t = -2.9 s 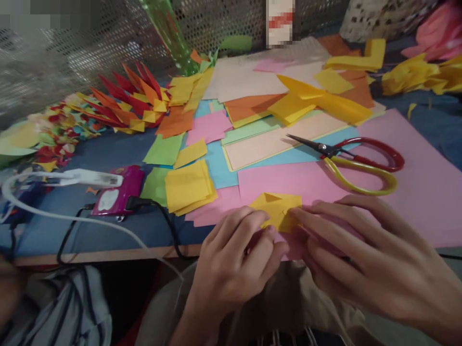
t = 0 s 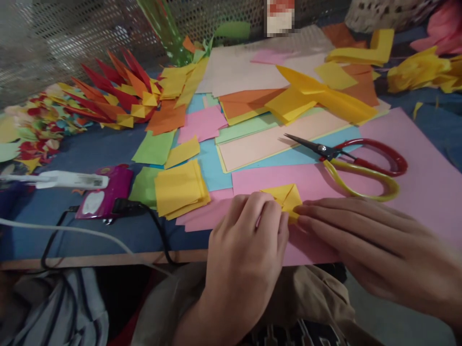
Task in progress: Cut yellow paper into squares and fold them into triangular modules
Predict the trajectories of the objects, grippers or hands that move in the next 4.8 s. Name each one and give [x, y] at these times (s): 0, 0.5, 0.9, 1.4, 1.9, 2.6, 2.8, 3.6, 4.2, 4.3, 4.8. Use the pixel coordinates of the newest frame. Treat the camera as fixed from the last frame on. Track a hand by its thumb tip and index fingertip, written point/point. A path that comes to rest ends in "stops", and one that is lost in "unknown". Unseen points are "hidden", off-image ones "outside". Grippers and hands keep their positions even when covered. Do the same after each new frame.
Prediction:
yellow folded paper module: [286, 201] [283, 202] [282, 204] [286, 205] [284, 203] [283, 204] [284, 204] [288, 211] [290, 207] [292, 208] [295, 208]
left hand: [279, 213]/[279, 225] [286, 233]/[283, 219] [282, 244]/[280, 227] [281, 221]/[286, 209] [282, 221]/[287, 219] [274, 235]/[284, 225] [276, 237]/[286, 225] [273, 220]/[288, 208] [287, 229]/[290, 227] [287, 228]/[294, 225] [282, 234]/[292, 230]
right hand: [336, 239]/[302, 224] [333, 236]/[302, 227] [328, 235]/[298, 224] [327, 239]/[301, 225] [315, 229]/[302, 222] [314, 239]/[301, 233] [312, 243]/[302, 234] [321, 238]/[311, 230] [322, 236]/[299, 225] [317, 240]/[299, 228] [322, 251]/[302, 239]

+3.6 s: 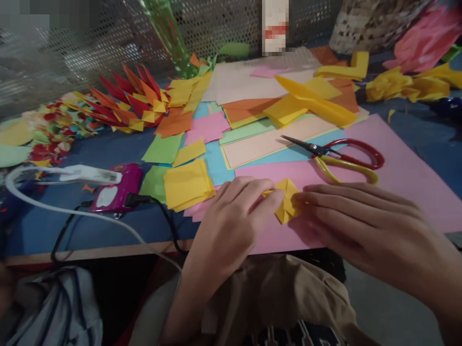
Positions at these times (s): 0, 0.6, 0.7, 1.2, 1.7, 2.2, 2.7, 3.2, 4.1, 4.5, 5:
yellow folded paper module: [286, 200] [287, 196] [289, 197] [291, 198] [290, 197] [290, 198] [290, 198] [290, 197] [294, 204] [293, 198] [285, 192]
left hand: [272, 207]/[285, 196] [285, 214]/[288, 214] [285, 213]/[292, 211] [281, 216]/[290, 215] [279, 219]/[287, 214] [275, 223]/[285, 218] [274, 221]/[286, 212] [271, 229]/[286, 214] [280, 221]/[287, 216] [283, 221]/[289, 217] [280, 214]/[288, 213]
right hand: [315, 222]/[306, 216] [315, 219]/[296, 211] [312, 225]/[296, 214] [317, 236]/[298, 225] [302, 238]/[296, 228] [303, 244]/[298, 231] [300, 244]/[294, 229] [305, 244]/[294, 229] [324, 215]/[304, 207] [316, 231]/[307, 227] [307, 245]/[299, 219]

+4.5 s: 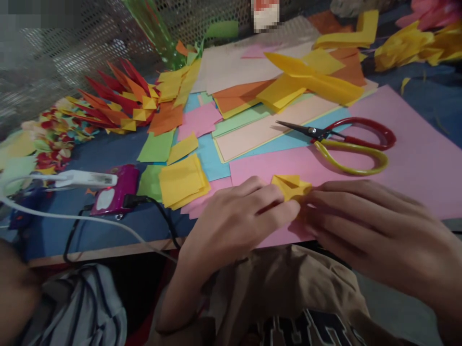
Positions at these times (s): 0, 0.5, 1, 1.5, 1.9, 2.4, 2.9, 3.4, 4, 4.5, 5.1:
yellow folded paper module: [292, 189] [282, 183] [281, 182] [281, 183] [281, 183] [280, 186] [288, 201] [286, 187] [285, 186] [283, 187] [282, 188]
left hand: [281, 214]/[288, 209] [276, 207]/[286, 206] [274, 208]/[283, 208] [278, 209]/[284, 204] [274, 212]/[283, 203] [284, 221]/[271, 206] [276, 211]/[285, 206] [281, 208]/[286, 202] [281, 208]/[288, 202] [280, 212]/[289, 209] [281, 216]/[287, 214]
right hand: [317, 222]/[307, 219] [307, 237]/[298, 211] [307, 231]/[300, 212] [306, 232]/[298, 211] [306, 229]/[299, 215] [306, 228]/[300, 213] [312, 207]/[298, 198] [323, 218]/[299, 210] [325, 221]/[301, 209] [326, 225]/[300, 214] [325, 226]/[303, 217]

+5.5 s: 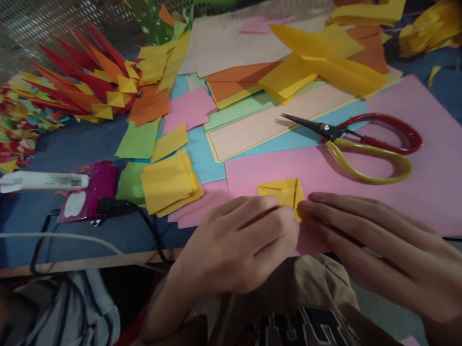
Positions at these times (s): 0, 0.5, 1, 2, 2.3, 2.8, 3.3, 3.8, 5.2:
yellow folded paper module: [285, 195] [286, 199] [284, 202] [283, 218] [282, 218] [286, 220] [285, 219] [287, 219] [280, 212]
left hand: [288, 232]/[293, 227] [282, 234]/[283, 226] [275, 185]/[275, 168] [271, 202]/[279, 202] [277, 216]/[281, 204] [272, 225]/[275, 219] [265, 234]/[277, 218] [269, 241]/[278, 222] [274, 213]/[275, 224]
right hand: [337, 247]/[312, 238] [338, 236]/[307, 223] [307, 216]/[303, 220] [308, 207]/[299, 201] [313, 204]/[295, 203] [333, 230]/[303, 225] [339, 235]/[303, 233] [339, 244]/[303, 228] [307, 221]/[292, 213]

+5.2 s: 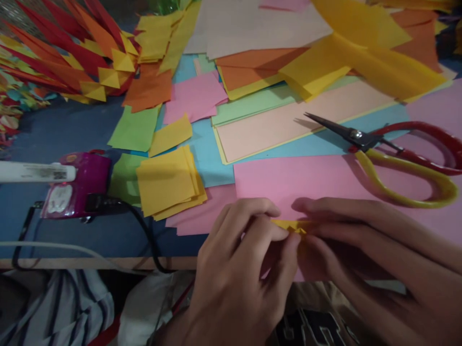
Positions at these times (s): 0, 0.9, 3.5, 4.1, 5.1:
yellow folded paper module: [296, 229] [300, 251] hidden hidden hidden
yellow paper square: [167, 180] [167, 180] [184, 167] [280, 219] [297, 230]
left hand: [290, 231]/[290, 243] [284, 236]/[296, 236] [186, 177]/[179, 162] [296, 286]/[313, 266] [270, 229]/[285, 222]
right hand: [327, 243]/[310, 231] [331, 267]/[305, 248] unknown

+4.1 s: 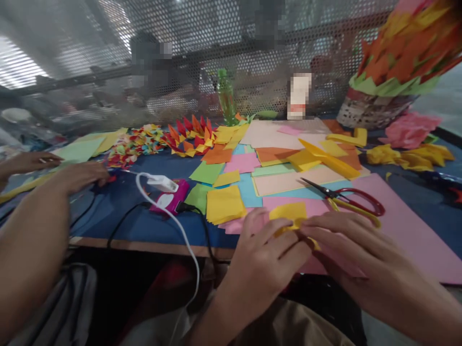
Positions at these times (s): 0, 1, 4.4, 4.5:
yellow paper square: [290, 215] [301, 238] [293, 234] [292, 234]
left hand: [299, 246]/[307, 241] [284, 233]/[293, 230] [296, 253]/[297, 235] [299, 258]/[300, 237]

